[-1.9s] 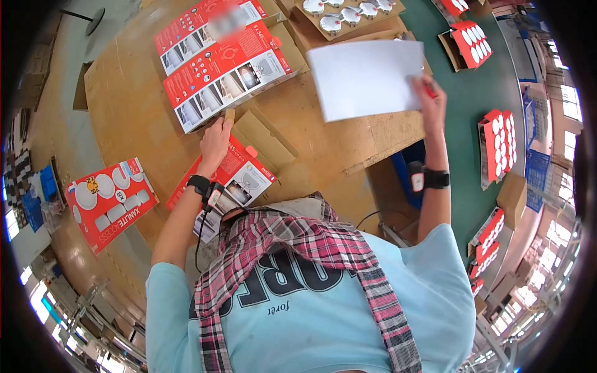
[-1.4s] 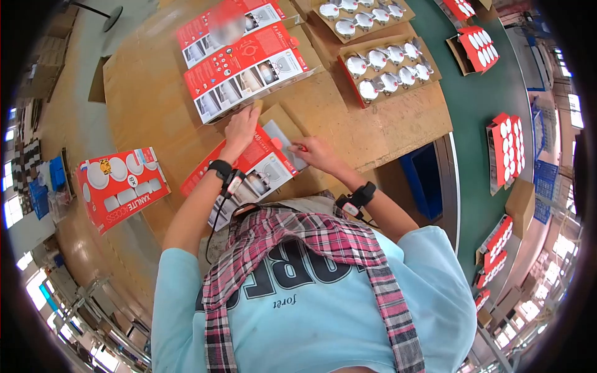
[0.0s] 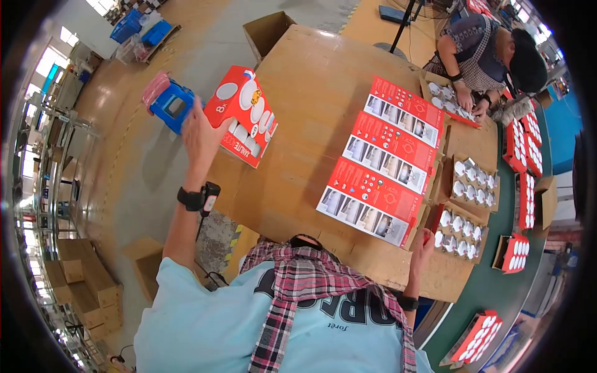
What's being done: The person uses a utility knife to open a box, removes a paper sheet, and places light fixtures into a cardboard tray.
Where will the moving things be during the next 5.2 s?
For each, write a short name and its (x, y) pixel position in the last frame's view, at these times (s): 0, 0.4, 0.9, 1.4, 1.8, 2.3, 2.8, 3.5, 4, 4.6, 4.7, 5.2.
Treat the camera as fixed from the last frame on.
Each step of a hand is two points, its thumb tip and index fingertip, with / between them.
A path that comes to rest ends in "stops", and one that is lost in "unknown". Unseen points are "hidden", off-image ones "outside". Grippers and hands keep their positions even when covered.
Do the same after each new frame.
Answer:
red Xanlite product box: (241, 116) (241, 130) (269, 134) (286, 126) (288, 109) (250, 124) (248, 138) (249, 142) stops
red utility knife: (426, 237) (349, 182) (265, 150) (296, 147) (292, 159) (272, 146) (259, 147) (257, 151) (252, 154) (255, 158) stops
left hand: (229, 118)/(202, 95) (202, 129)/(218, 106) (216, 119)/(221, 120) (247, 144)/(239, 134) (249, 118)/(243, 115) (232, 144)/(230, 108) (234, 159)/(234, 121) (236, 167)/(233, 128) (235, 164)/(234, 129) (240, 168)/(235, 130) stops
right hand: (422, 233)/(424, 230) (352, 182)/(349, 174) (253, 152)/(263, 152) (288, 143)/(296, 155) (285, 161)/(291, 159) (272, 136)/(265, 136) (259, 139)/(252, 139) (259, 142)/(252, 143) (253, 146)/(247, 152) (258, 150)/(251, 152) stops

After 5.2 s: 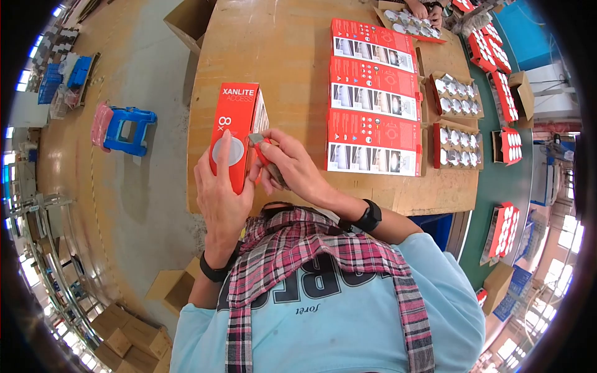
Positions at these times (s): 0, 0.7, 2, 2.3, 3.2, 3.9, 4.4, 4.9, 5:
red Xanlite product box: (238, 135) (242, 129) (228, 148) (227, 152) (226, 156) (227, 153) (227, 151) (226, 157) (226, 158)
red utility knife: (265, 153) (273, 145) (280, 127) (280, 130) (274, 141) (274, 136) (274, 136) (274, 140) (274, 142)
left hand: (247, 174)/(227, 133) (245, 169)/(233, 127) (210, 166)/(166, 141) (216, 171)/(170, 156) (212, 171)/(167, 152) (215, 165)/(170, 147) (217, 164)/(170, 148) (215, 171)/(169, 155) (215, 173)/(170, 156)
right hand: (264, 142)/(254, 147) (262, 135)/(258, 144) (255, 152)/(273, 125) (255, 156)/(275, 129) (251, 167)/(264, 142) stops

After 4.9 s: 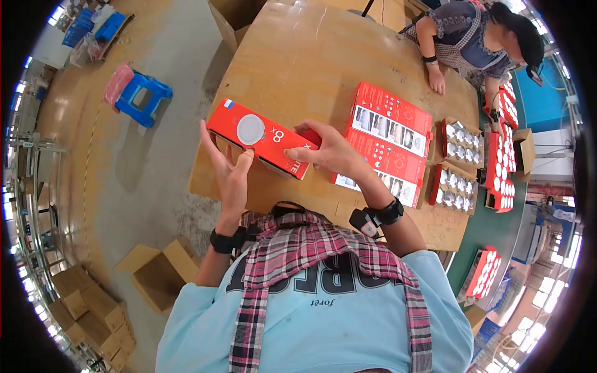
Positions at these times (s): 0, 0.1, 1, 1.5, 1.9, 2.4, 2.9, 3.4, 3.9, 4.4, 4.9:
red Xanlite product box: (261, 139) (261, 141) (269, 145) (277, 137) (279, 139) (278, 132) (282, 123) (283, 125) (283, 123) (283, 128) (274, 127)
red utility knife: (310, 136) (309, 138) (319, 114) (340, 125) (291, 148) (314, 134) (307, 155) (298, 151) (298, 148) (323, 153) (324, 99)
left hand: (248, 149)/(204, 121) (247, 151)/(204, 123) (243, 156)/(212, 111) (259, 152)/(245, 114) (272, 162)/(270, 123) (269, 152)/(259, 113) (274, 143)/(259, 107) (273, 144)/(259, 110) (276, 144)/(260, 108) (262, 145)/(266, 109) (263, 146)/(208, 130)
right hand: (288, 154)/(295, 137) (288, 155)/(296, 136) (300, 128)/(302, 116) (333, 130)/(326, 122) (290, 153)/(288, 142) (306, 140)/(305, 119) (305, 143)/(294, 148) (293, 140)/(284, 149) (291, 139)/(284, 149) (316, 149)/(307, 145) (316, 99)/(313, 101)

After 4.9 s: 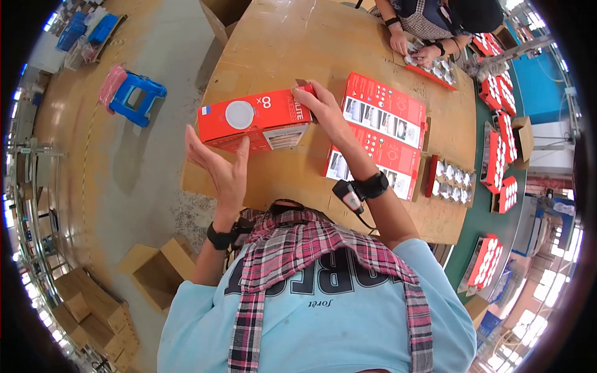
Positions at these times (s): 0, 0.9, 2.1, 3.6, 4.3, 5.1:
red Xanlite product box: (255, 119) (255, 122) (253, 118) (230, 136) (228, 137) (229, 146)
red utility knife: (306, 90) (307, 95) (304, 91) (282, 150) (276, 149) (395, 199)
right hand: (296, 90)/(296, 91) (295, 97)/(296, 98) (296, 93)/(297, 93) (270, 147)/(273, 153) (268, 148)/(274, 147) (397, 188)/(391, 196)

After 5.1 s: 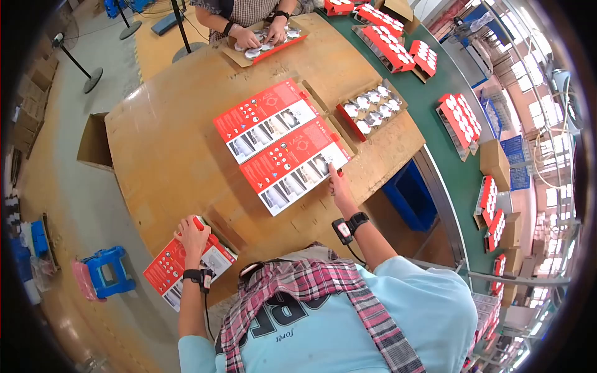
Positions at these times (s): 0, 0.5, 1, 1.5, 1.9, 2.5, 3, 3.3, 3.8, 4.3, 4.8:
red Xanlite product box: (188, 267) (196, 257) (196, 257) (196, 257) (196, 257) (196, 257) (191, 270) (191, 271) (201, 274) (201, 271) (198, 269)
red Xanlite product box: (294, 166) (299, 164) (300, 155) (307, 148) (295, 132) (265, 96) (260, 105) stops
red Xanlite product box: (265, 120) (262, 115) (200, 120) (182, 109) stops
red utility knife: (339, 173) (338, 170) (341, 169) (383, 158) (384, 126) (364, 91) (239, 247) (231, 240) (236, 242) (232, 231) (235, 229)
cardboard tray of light fixtures: (372, 109) (372, 109) (372, 109) (372, 109) (370, 103) (337, 67) (337, 72) stops
left hand: (206, 228)/(193, 218) (254, 158)/(244, 136) (193, 160)/(185, 139) (275, 157)/(261, 124) (290, 173)/(293, 142) (247, 141)/(233, 122) (211, 237)/(198, 217) (212, 234)/(202, 220) (205, 220)/(201, 219) (197, 214)/(191, 217) (201, 210)/(199, 215)
right hand: (330, 165)/(333, 173) (328, 163)/(331, 171) (331, 162)/(334, 170) (379, 153)/(378, 159) (376, 120)/(379, 124) (358, 86)/(357, 90) (237, 252)/(232, 255) (231, 243)/(229, 244) (235, 247)/(229, 245) (227, 236)/(232, 226) (232, 238)/(238, 229)

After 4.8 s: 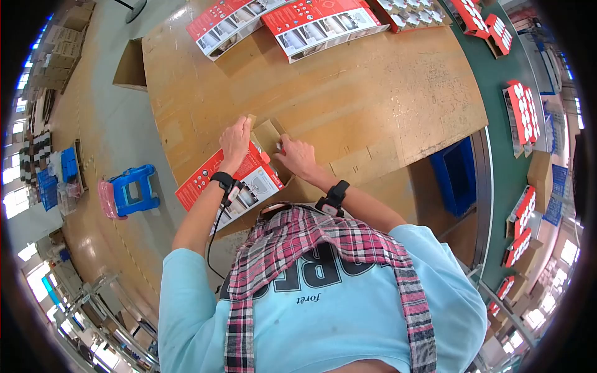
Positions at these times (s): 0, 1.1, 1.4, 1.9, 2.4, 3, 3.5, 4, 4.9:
red Xanlite product box: (230, 183) (296, 173) (290, 176) (299, 161) (297, 159) (302, 152) (304, 156) stops
red utility knife: (281, 146) (420, 72) (444, 65) (425, 72) (415, 84) (387, 99) (417, 110) (429, 104) (426, 105)
white paper sheet: hidden (356, 114) (381, 84) (389, 79) (371, 94) (337, 124) stops
cardboard tray of light fixtures: (271, 152) (374, 100) (398, 76) (410, 68) (410, 68) (410, 68) (412, 68) (414, 71) (413, 73)
left hand: (248, 119)/(244, 125) (305, 113)/(300, 113) (300, 114)/(296, 114) (314, 100)/(310, 101) (307, 92)/(303, 96) (319, 89)/(313, 90) (365, 63)/(368, 59) (376, 77)/(377, 74) (373, 79)/(376, 76)
right hand: (276, 155)/(285, 148) (412, 73)/(417, 72) (437, 63)/(443, 61) (415, 69)/(422, 67) (403, 81)/(402, 75) (383, 97)/(381, 94) (409, 99)/(411, 104) (424, 94)/(429, 94) (421, 97)/(428, 97)

